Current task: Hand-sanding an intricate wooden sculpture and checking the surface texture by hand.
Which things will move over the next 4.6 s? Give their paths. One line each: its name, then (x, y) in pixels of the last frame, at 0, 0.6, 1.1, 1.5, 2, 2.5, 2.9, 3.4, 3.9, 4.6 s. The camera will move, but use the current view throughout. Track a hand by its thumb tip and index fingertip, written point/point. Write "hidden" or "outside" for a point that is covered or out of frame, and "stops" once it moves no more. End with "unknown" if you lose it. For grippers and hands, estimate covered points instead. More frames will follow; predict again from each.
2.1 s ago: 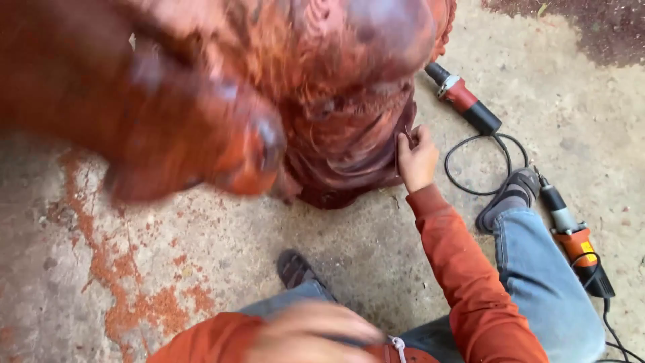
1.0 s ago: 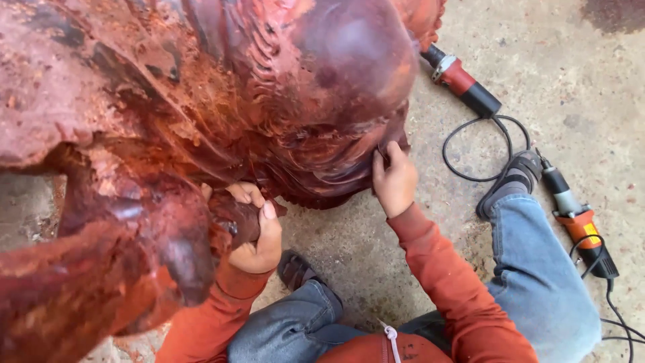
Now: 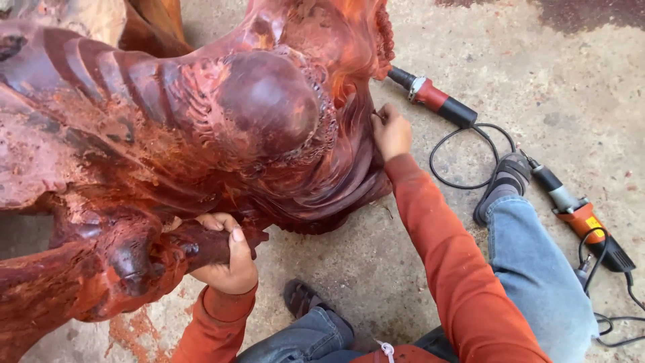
small folded piece of reddish-brown sandpaper: (380, 116) (396, 128) (371, 125) (373, 130) (378, 100) (356, 91) (358, 96) (355, 107) (349, 105) (353, 110)
left hand: (237, 231)/(186, 228) (234, 236)/(182, 233) (227, 238)/(195, 235) (229, 239)/(200, 237) (228, 242)/(175, 235) (224, 247)/(174, 249) (227, 249)/(182, 246) (226, 244)/(171, 244) stops
right hand: (370, 120)/(376, 123) (387, 125)/(392, 130) (368, 119)/(373, 122) (368, 121)/(370, 123) (373, 103)/(376, 105) (353, 95)/(362, 100) (355, 99)/(363, 102) (340, 102)/(346, 103) (337, 106)/(345, 109) (337, 108)/(348, 111)

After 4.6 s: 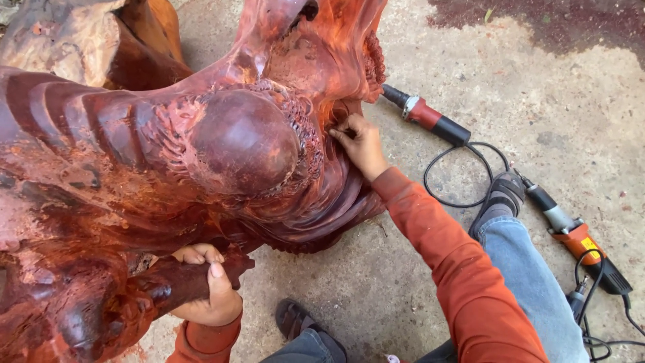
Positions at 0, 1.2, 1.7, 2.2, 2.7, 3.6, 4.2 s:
small folded piece of reddish-brown sandpaper: (345, 131) (348, 161) (349, 155) (354, 167) (354, 134) (365, 179) (362, 243)
left hand: (211, 267)/(155, 267) (213, 262)/(159, 262) (215, 259)/(161, 260) (216, 257)/(156, 258) (213, 260)/(164, 262) (219, 260)/(170, 258) (220, 253)/(173, 249)
right hand: (329, 129)/(340, 133) (334, 160)/(345, 164) (334, 154)/(343, 158) (339, 159)/(344, 163) (342, 136)/(349, 140) (365, 162)/(367, 165) (357, 223)/(356, 227)

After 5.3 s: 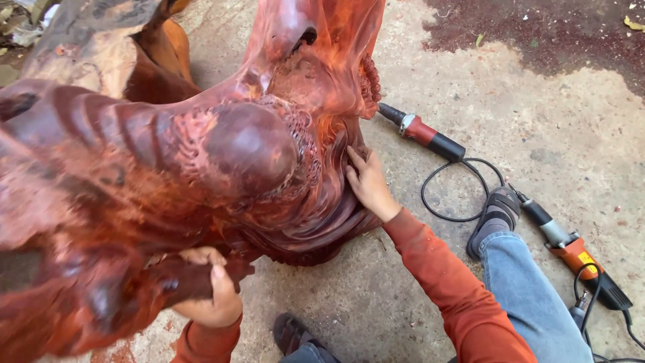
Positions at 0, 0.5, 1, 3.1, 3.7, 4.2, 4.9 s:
small folded piece of reddish-brown sandpaper: (358, 153) (350, 125) (356, 123) hidden hidden (366, 178) hidden
right hand: (347, 165)/(349, 146) (353, 139)/(347, 126) (355, 135)/(351, 125) (371, 131)/(366, 122) (369, 142)/(366, 135) (370, 181)/(367, 168) (348, 225)/(339, 215)

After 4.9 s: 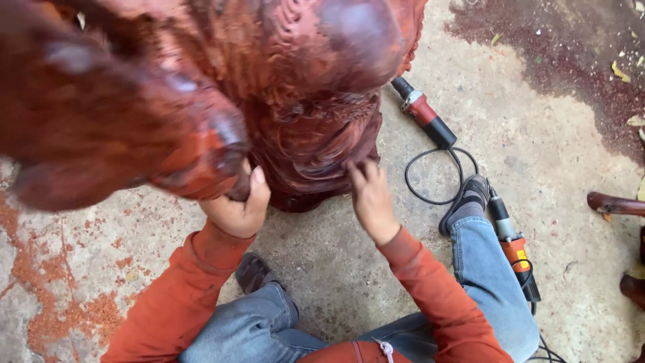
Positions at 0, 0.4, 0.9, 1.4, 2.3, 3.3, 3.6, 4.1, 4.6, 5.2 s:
small folded piece of reddish-brown sandpaper: hidden hidden hidden hidden hidden hidden hidden (393, 181) (392, 182) (386, 82)
left hand: (256, 172)/(220, 150) (254, 169)/(216, 142) (251, 173)/(228, 151) (249, 174)/(226, 153) (257, 174)/(225, 148) (251, 168)/(224, 150) (249, 169)/(213, 151) (358, 300)/(342, 289) outside (243, 163)/(220, 147)
right hand: (354, 174)/(348, 163) (345, 174)/(338, 169) (356, 167)/(350, 163) (343, 178)/(334, 174) (352, 145)/(349, 132) (358, 143)/(350, 129) (359, 139)/(352, 124) (404, 182)/(394, 166) (403, 184)/(387, 165) (369, 92)/(374, 69)

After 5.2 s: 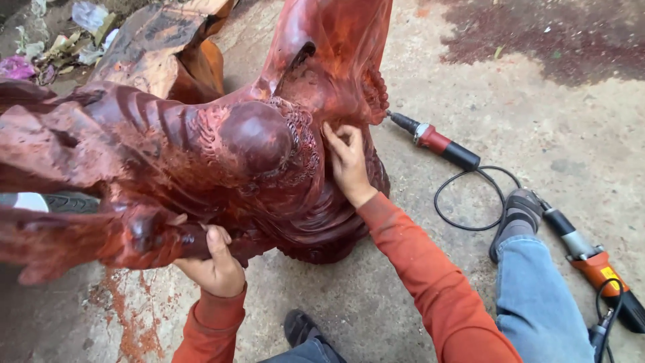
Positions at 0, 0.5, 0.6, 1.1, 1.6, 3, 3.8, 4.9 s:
small folded piece of reddish-brown sandpaper: (341, 137) (350, 131) (342, 136) (338, 137) (333, 139) (334, 153) (332, 154) (337, 167)
left hand: (210, 230)/(190, 223) (211, 230)/(168, 225) (211, 231)/(170, 225) (211, 233)/(187, 223) (210, 237)/(184, 230) (211, 235)/(181, 228) (213, 230)/(188, 222) (218, 227)/(189, 218)
right hand: (332, 148)/(325, 131) (346, 149)/(338, 140) (336, 147)/(332, 131) (329, 139)/(339, 129) (324, 140)/(338, 146) (325, 155)/(336, 157) (329, 162)/(330, 160) (331, 170)/(329, 169)

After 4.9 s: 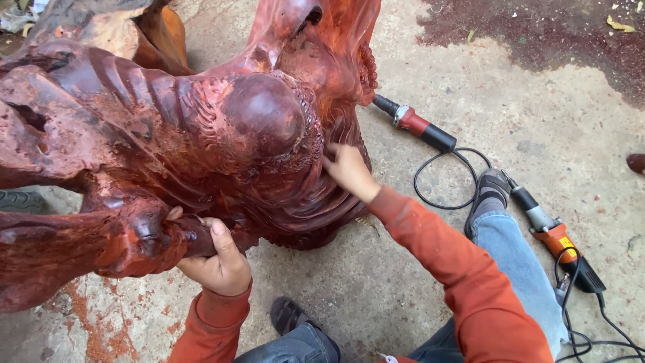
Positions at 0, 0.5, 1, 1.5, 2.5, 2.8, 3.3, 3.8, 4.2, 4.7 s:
small folded piece of reddish-brown sandpaper: (330, 153) (335, 156) (332, 141) (330, 126) (335, 128) (337, 119) (334, 112) (347, 118) (345, 113) (352, 119)
left hand: (214, 226)/(179, 216) (220, 222)/(174, 219) (224, 220)/(189, 214) (215, 228)/(183, 217) (211, 236)/(172, 230) (214, 238)/(173, 235) (212, 237)/(173, 233) (212, 233)/(173, 230) stops
right hand: (324, 157)/(321, 156) (325, 162)/(331, 168) (324, 188)/(329, 191) (325, 125)/(332, 129) (330, 128)/(341, 132) (334, 119)/(341, 125) (331, 118)/(341, 125) (342, 120)/(351, 126) (341, 116)/(346, 113) (348, 123)/(353, 114)

